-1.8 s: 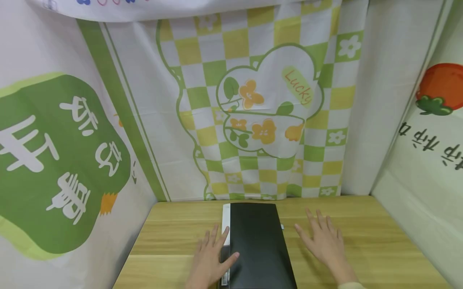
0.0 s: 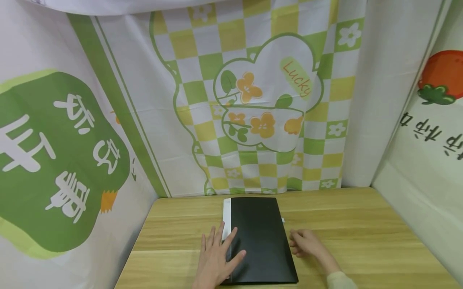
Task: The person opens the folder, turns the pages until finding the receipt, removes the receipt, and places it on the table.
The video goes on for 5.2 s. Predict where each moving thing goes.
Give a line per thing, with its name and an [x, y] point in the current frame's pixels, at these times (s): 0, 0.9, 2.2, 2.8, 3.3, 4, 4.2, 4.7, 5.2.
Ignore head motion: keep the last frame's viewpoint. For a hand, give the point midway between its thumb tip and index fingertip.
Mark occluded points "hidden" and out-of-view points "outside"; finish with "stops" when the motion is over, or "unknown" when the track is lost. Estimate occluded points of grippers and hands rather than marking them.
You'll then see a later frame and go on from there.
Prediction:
black folder: [258, 238] [258, 238] [257, 236] [254, 234] [252, 234] [252, 234] [252, 234] [247, 235] [243, 234]
right hand: [293, 234] [293, 234] [294, 214] [286, 208] [282, 204] [279, 203] [279, 203] [289, 205] [288, 210]

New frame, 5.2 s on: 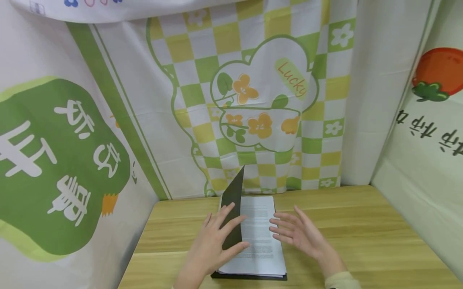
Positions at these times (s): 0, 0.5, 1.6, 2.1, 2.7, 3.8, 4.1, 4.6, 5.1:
black folder: [242, 234] [237, 234] [220, 231] [219, 233] stops
right hand: [287, 210] [288, 211] [299, 212] [308, 208] [304, 212] [311, 215] [312, 217] [313, 219] [312, 221]

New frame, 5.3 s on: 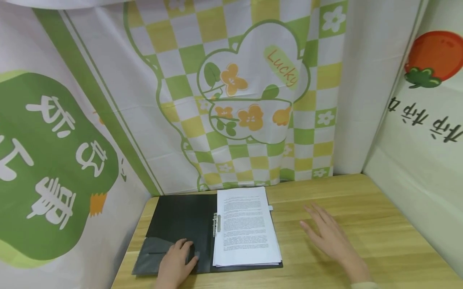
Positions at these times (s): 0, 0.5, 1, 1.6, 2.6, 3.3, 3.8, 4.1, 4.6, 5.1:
white printed page: [245, 225] [245, 225] [245, 225] [246, 224] [242, 217] [240, 212] [239, 211] [236, 210] [229, 209] [220, 210]
left hand: [199, 249] [229, 246] [239, 250] [239, 251] [229, 238] [225, 233] [226, 230] [223, 227] [215, 223] [208, 223]

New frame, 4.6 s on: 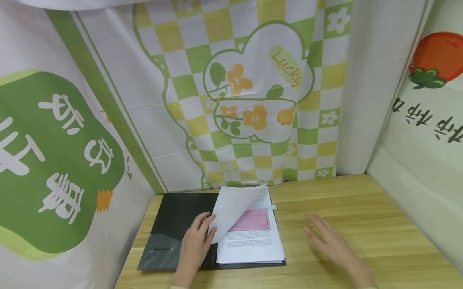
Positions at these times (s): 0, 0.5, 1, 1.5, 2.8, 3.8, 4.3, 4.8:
white printed page: [233, 207] [224, 208] [219, 209] [219, 208] [217, 207] [208, 215] [206, 217] [203, 222]
left hand: [219, 221] [212, 221] [212, 221] [214, 226] [239, 214] [231, 211] stops

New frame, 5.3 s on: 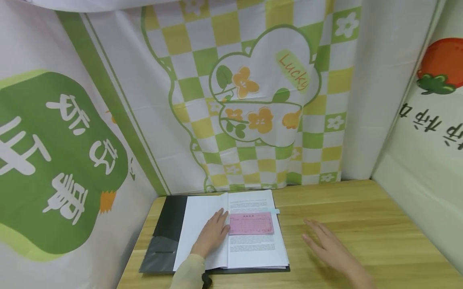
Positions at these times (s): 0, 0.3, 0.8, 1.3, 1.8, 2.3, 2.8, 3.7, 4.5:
left hand: [231, 218] [230, 218] [227, 221] [224, 222] stops
right hand: [306, 226] [306, 227] [304, 230] [296, 234] [291, 232] [285, 222] [281, 222] [275, 221] [273, 220]

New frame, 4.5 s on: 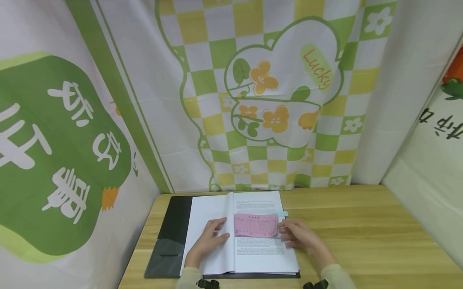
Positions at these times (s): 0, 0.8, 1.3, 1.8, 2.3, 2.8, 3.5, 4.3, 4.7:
pink receipt: [256, 226] [257, 224] [258, 224] [262, 227] [270, 227] [276, 229] [275, 229] [294, 226] [303, 226]
right hand: [283, 223] [278, 227] [280, 228] [284, 228] [292, 228] [300, 228] [299, 228] [316, 226] [326, 228]

